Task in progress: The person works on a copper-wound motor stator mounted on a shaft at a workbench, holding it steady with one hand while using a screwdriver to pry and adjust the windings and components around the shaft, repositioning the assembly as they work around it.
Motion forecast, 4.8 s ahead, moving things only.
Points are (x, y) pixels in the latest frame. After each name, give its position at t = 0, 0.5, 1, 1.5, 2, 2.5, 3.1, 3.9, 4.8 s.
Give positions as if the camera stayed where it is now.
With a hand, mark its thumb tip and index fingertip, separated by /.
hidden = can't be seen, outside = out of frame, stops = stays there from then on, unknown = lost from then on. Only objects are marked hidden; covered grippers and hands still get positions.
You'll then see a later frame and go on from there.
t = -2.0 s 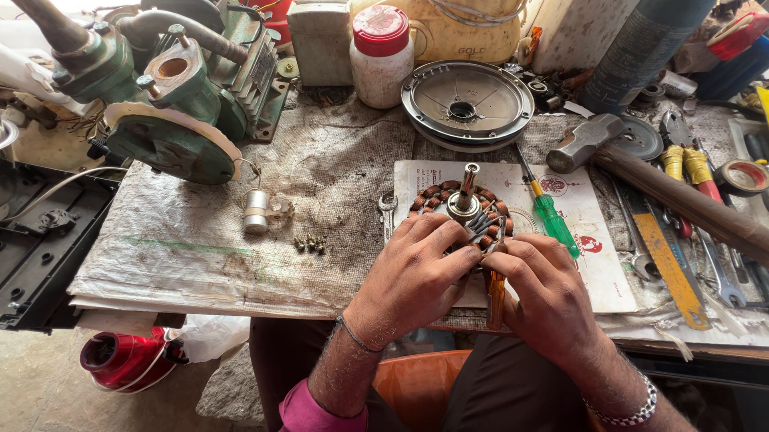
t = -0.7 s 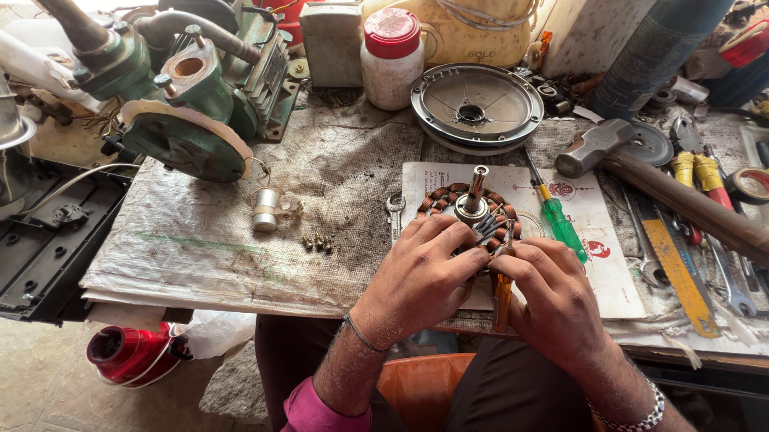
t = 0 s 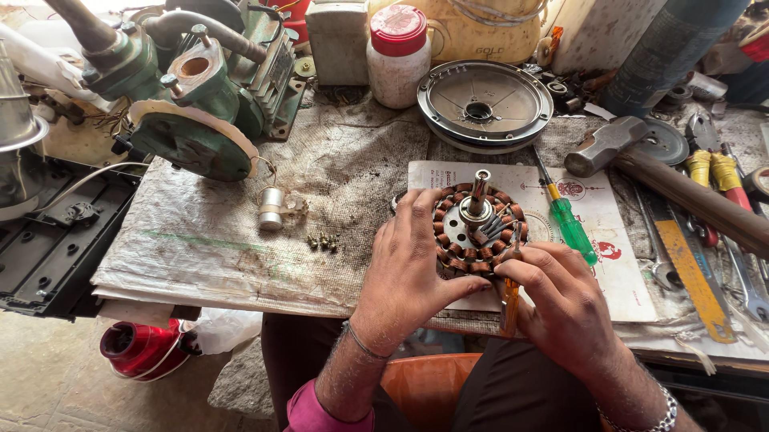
orange-handled screwdriver: (511, 298) (515, 291) (513, 293) (512, 294) (513, 291) (522, 300) (562, 267) (530, 287) (507, 296)
left hand: (484, 283)/(435, 186) (467, 280)/(424, 174) (485, 284)/(433, 172) (489, 280)/(432, 165) (490, 278)/(435, 165) (484, 280)/(428, 164) (472, 280)/(423, 168) (452, 289)/(412, 173) (478, 287)/(427, 173)
right hand: (510, 295)/(504, 267) (507, 291)/(508, 258) (515, 292)/(506, 261) (512, 294)/(506, 263) (512, 290)/(506, 261) (502, 290)/(519, 268) (535, 253)/(564, 234) (511, 275)/(526, 252) (510, 292)/(499, 267)

